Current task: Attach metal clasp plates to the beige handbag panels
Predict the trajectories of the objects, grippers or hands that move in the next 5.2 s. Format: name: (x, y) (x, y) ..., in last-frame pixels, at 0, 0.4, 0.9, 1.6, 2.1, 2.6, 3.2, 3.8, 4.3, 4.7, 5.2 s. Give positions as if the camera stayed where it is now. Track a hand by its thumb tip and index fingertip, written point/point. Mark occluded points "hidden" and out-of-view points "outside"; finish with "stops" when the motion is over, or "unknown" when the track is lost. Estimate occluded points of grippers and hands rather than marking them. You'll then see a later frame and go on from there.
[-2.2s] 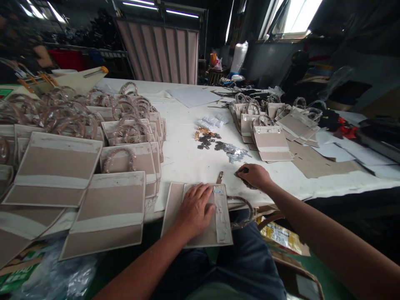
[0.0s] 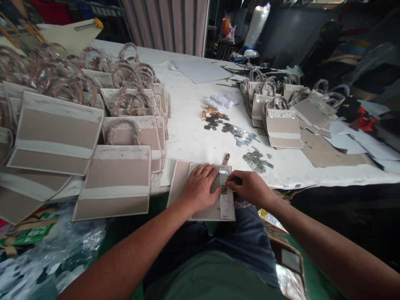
wooden-handled hand tool: (236, 180) (245, 166) (230, 160) (222, 161) (220, 164) (225, 161) (233, 171) (235, 177) (243, 177) stops
left hand: (220, 189)/(221, 170) (220, 188)/(220, 169) (219, 188)/(221, 168) (221, 188)/(220, 169) (221, 188)/(219, 170) (221, 188)/(219, 169) (221, 187)/(221, 169) (223, 220)/(228, 196) (225, 213)/(228, 190) stops
right hand: (230, 181)/(230, 182) (264, 141)/(258, 156) (232, 145)/(232, 161) (216, 141)/(220, 158) (214, 149)/(220, 164) (229, 144)/(230, 161) (237, 154)/(236, 171) (238, 157)/(238, 173) (253, 155)/(251, 169) (255, 155)/(252, 168) (261, 156)/(258, 167)

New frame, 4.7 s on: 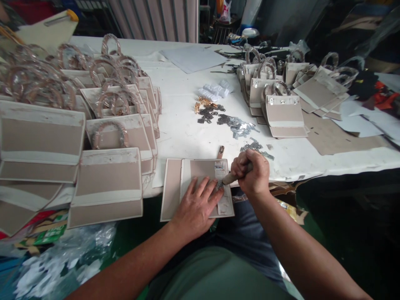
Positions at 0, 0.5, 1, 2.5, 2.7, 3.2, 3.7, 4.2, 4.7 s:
beige handbag panel with handle: (197, 189) (197, 188) (197, 189) (196, 187) (197, 190) (192, 227) (219, 241) (217, 213) (211, 209)
wooden-handled hand tool: (235, 175) (236, 174) (216, 178) (223, 180) (236, 185) (281, 200) (269, 217) (260, 209) (256, 205)
left hand: (220, 213)/(224, 190) (220, 211)/(223, 191) (218, 212)/(223, 191) (218, 212)/(223, 193) (217, 214)/(223, 194) (175, 212)/(190, 190) (196, 207)/(192, 188) (194, 177)/(201, 175) (197, 177)/(198, 174)
right hand: (247, 151)/(245, 165) (256, 151)/(253, 163) (207, 157)/(211, 174) (229, 158)/(229, 179) (239, 161)/(240, 182) (261, 198)/(256, 186) (263, 181)/(245, 171) (252, 174)/(240, 173) (242, 172)/(237, 183)

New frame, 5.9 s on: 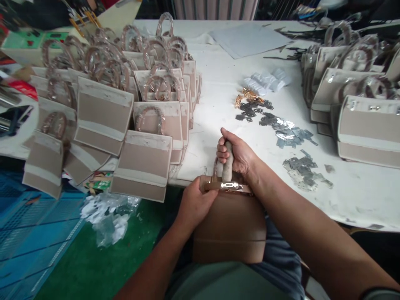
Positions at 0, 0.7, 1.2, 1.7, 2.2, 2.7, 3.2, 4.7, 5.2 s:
beige handbag panel with handle: (229, 222) (231, 231) (233, 232) (233, 238) (231, 225) (233, 224) (232, 227) outside outside
wooden-handled hand tool: (227, 164) (227, 166) (226, 166) (267, 174) (291, 201) (289, 200) (256, 195) hidden hidden
left hand: (215, 189)/(213, 188) (216, 189)/(212, 190) (216, 190)/(212, 189) (216, 189)/(212, 188) (217, 190)/(214, 182) (218, 188)/(213, 181) (217, 210)/(212, 189) (265, 290)/(276, 276) unknown
right hand: (220, 128)/(223, 143) (216, 134)/(222, 146) (215, 135)/(220, 147) (244, 184)/(244, 174) (273, 193)/(269, 188) (272, 189)/(269, 200) (250, 192)/(250, 178) (323, 286)/(315, 282) (306, 261)/(298, 275)

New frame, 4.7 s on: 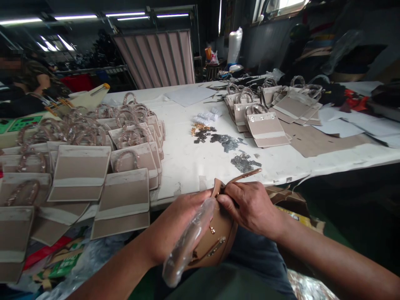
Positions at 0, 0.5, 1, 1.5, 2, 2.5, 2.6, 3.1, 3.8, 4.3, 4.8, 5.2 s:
beige handbag panel with handle: (212, 231) (213, 234) (197, 237) (199, 244) (209, 243) (206, 241) (205, 239) (203, 236) (225, 223) (225, 203) (225, 199) (223, 198)
wooden-handled hand tool: hidden hidden (247, 216) (242, 223) (241, 223) (241, 221) (241, 220) (217, 206) (223, 175) (233, 158) (217, 174) (216, 179)
dark square metal backing plate: hidden hidden hidden hidden hidden hidden hidden hidden (200, 205) (204, 197) (207, 193) (208, 193)
right hand: (220, 197)/(230, 205) (220, 195)/(228, 210) (225, 175)/(229, 197) (221, 187)/(227, 207) (226, 191)/(231, 208) (227, 190)/(232, 208) (227, 189)/(231, 208) (195, 213)/(196, 181) (213, 186)/(209, 178) (220, 159)/(222, 157) (219, 161)/(221, 172) (225, 158)/(226, 172)

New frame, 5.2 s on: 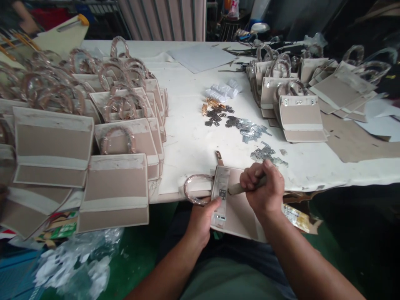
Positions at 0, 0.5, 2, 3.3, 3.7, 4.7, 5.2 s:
wooden-handled hand tool: (244, 186) (229, 188) (240, 189) (261, 196) (260, 193) (268, 140) (229, 170)
small silver metal plate: hidden hidden hidden hidden hidden (258, 141) (219, 173)
left hand: (223, 197)/(223, 196) (222, 198)/(222, 200) (222, 203)/(223, 199) (216, 189)/(220, 172) (215, 187)/(220, 173) (217, 191)/(218, 171) (218, 193)/(219, 173)
right hand: (266, 160)/(260, 179) (220, 177)/(228, 196) (229, 173)/(236, 192) (230, 183)/(227, 184) (227, 183)/(224, 182) (258, 144)/(257, 146) (225, 175)/(220, 176)

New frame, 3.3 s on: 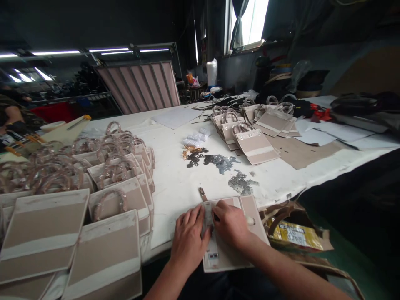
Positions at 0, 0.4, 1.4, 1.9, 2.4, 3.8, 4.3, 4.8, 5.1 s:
wooden-handled hand tool: (246, 220) (245, 217) (237, 169) (214, 203) (214, 204) (202, 196) (192, 199) (194, 198) (196, 200)
small silver metal plate: hidden hidden (231, 171) (206, 209) (205, 209) hidden hidden hidden (210, 209)
left hand: (206, 225)/(206, 208) (206, 224)/(207, 209) (208, 228)/(205, 208) (209, 229)/(206, 209) (202, 214)/(201, 206) (207, 206)/(204, 209) (206, 205)/(203, 209) unknown
right hand: (218, 216)/(216, 218) (215, 217)/(214, 217) (232, 174)/(232, 175) (211, 209)/(208, 211) (213, 209)/(211, 210) (196, 182)/(205, 194) (176, 188)/(188, 199) (181, 193)/(194, 204) (192, 179)/(202, 194)

